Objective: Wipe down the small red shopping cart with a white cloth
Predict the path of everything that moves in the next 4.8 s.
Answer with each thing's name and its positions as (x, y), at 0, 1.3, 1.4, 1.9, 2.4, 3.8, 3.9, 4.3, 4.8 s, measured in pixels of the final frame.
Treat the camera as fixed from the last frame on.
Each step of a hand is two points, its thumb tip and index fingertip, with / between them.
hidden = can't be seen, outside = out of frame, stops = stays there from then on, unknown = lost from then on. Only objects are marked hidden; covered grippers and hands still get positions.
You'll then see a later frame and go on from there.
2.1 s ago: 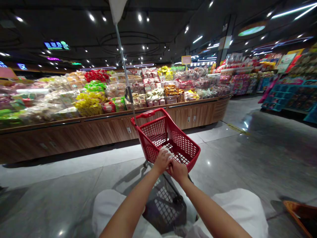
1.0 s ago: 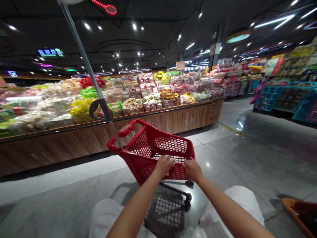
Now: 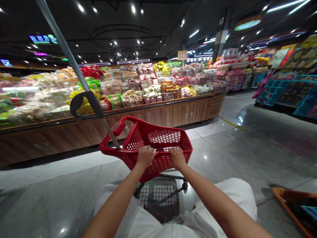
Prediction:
small red shopping cart: (151, 149) (156, 147) (159, 147) (171, 143) (175, 138) (167, 135) (166, 136) (161, 136) (159, 137)
white cloth: (153, 151) (150, 145) (147, 144) (145, 137) (157, 130) (166, 135) (158, 134) (163, 136) (155, 137)
left hand: (156, 152)/(152, 153) (151, 151)/(157, 148) (145, 156)/(152, 153) (139, 145)/(146, 140) (151, 128)/(153, 128) (168, 133)/(169, 128) (160, 132)/(161, 128) (166, 136)/(167, 131) (159, 136)/(159, 131)
right hand: (172, 157)/(171, 153) (182, 149)/(178, 143) (185, 147)/(182, 141) (156, 139)/(154, 138) (171, 134)/(175, 138) (171, 136)/(173, 137) (171, 136)/(173, 137) (168, 137)/(170, 138) (170, 135)/(171, 138)

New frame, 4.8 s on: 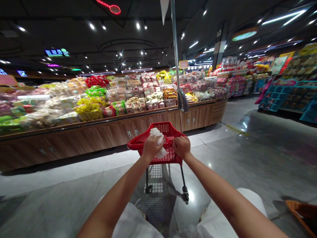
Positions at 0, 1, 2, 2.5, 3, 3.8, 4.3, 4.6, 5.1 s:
small red shopping cart: (162, 143) (162, 143) (166, 147) (163, 150) (161, 149) (157, 153) (157, 151) (156, 150) (163, 152)
white cloth: (159, 142) (162, 156) (165, 151) (189, 148) (176, 156) (181, 154) (151, 162) (170, 157) (156, 163)
left hand: (163, 141)/(163, 136) (162, 152)/(164, 145) (164, 148)/(165, 148) (194, 146)/(193, 142) (176, 149)/(176, 146) (181, 148)/(180, 144) (152, 157)/(152, 153) (172, 152)/(170, 148) (157, 160)/(158, 155)
right hand: (174, 141)/(174, 144) (167, 145)/(164, 142) (187, 147)/(190, 152) (197, 141)/(198, 146) (196, 141)/(196, 146) (193, 140)/(194, 145) (193, 140)/(193, 144) (193, 137)/(193, 142) (180, 145)/(183, 148)

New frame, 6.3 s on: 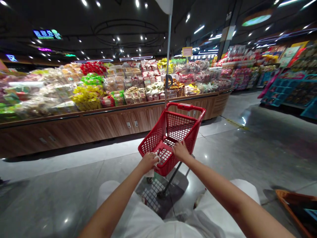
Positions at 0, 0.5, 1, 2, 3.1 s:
small red shopping cart: (171, 139) (177, 139) (179, 136) (170, 136) (163, 130)
white cloth: (153, 165) (155, 157) (163, 158) (169, 161) (184, 147)
left hand: (159, 167)/(159, 162) (157, 160)/(158, 155) (166, 160)/(167, 155) (170, 162)/(169, 158) (169, 148)/(166, 155)
right hand: (172, 148)/(172, 149) (179, 157)/(181, 163) (181, 158)/(182, 162) (170, 138)/(171, 142) (188, 150)/(183, 146)

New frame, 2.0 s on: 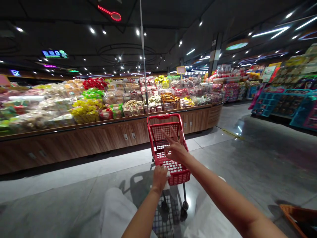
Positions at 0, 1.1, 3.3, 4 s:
small red shopping cart: (168, 149) (161, 142) (151, 138) (152, 137)
white cloth: (167, 175) (182, 159) (150, 160) (158, 158)
left hand: (168, 176)/(167, 172) (166, 161)/(164, 169) unknown
right hand: (167, 151)/(168, 155) (186, 163)/(181, 159) (151, 164)/(149, 157) (160, 161)/(157, 155)

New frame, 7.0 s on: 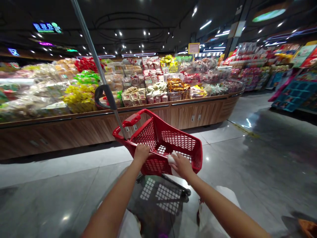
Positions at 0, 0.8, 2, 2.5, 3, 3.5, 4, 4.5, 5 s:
small red shopping cart: (161, 147) (159, 146) (155, 147) (158, 147) (159, 148) (162, 150) (161, 152) (164, 154) (165, 155)
white cloth: (172, 162) (177, 163) (172, 158) (157, 156) (190, 157) (154, 159) (187, 162) (169, 162) (175, 163)
left hand: (152, 153)/(149, 151) (155, 153)/(151, 151) (141, 153)/(138, 150) (147, 153)/(144, 150) (149, 154)/(145, 150) (145, 153)/(144, 152) (150, 158)/(146, 154) (150, 161)/(151, 153) (136, 158)/(129, 153)
right hand: (171, 163)/(171, 156) (174, 160)/(174, 155) (169, 159)/(171, 152) (155, 155)/(153, 148) (188, 155)/(189, 151) (154, 159)/(152, 150) (184, 162)/(182, 153) (168, 162)/(165, 155) (173, 161)/(170, 153)

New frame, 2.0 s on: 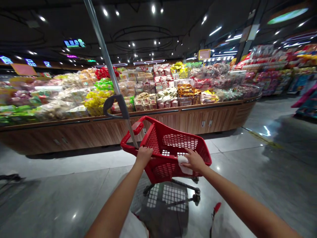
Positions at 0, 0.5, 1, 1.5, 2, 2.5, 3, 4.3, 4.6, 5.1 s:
small red shopping cart: (167, 152) (171, 153) (171, 153) (174, 155) (173, 158) (177, 160) (178, 161) (199, 143) (194, 144) (189, 148)
white cloth: (184, 165) (169, 161) (204, 165) (166, 165) (201, 170) (182, 169) (188, 170) (196, 152) (198, 151) (210, 155)
left hand: (154, 157)/(150, 153) (160, 157)/(157, 154) (161, 158)/(157, 154) (158, 157)/(157, 156) (163, 163)/(159, 158) (163, 166)/(164, 158) (150, 162)/(143, 157) (180, 138)/(181, 136) (189, 139)/(185, 137) (177, 139)/(171, 143)
right hand: (181, 165)/(183, 158) (168, 160)/(165, 153) (202, 163)/(202, 158) (166, 164)/(165, 155) (198, 169)/(196, 160) (181, 169)/(178, 160) (186, 167)/(183, 159) (190, 160)/(188, 149) (194, 156)/(191, 147) (207, 152)/(202, 144)

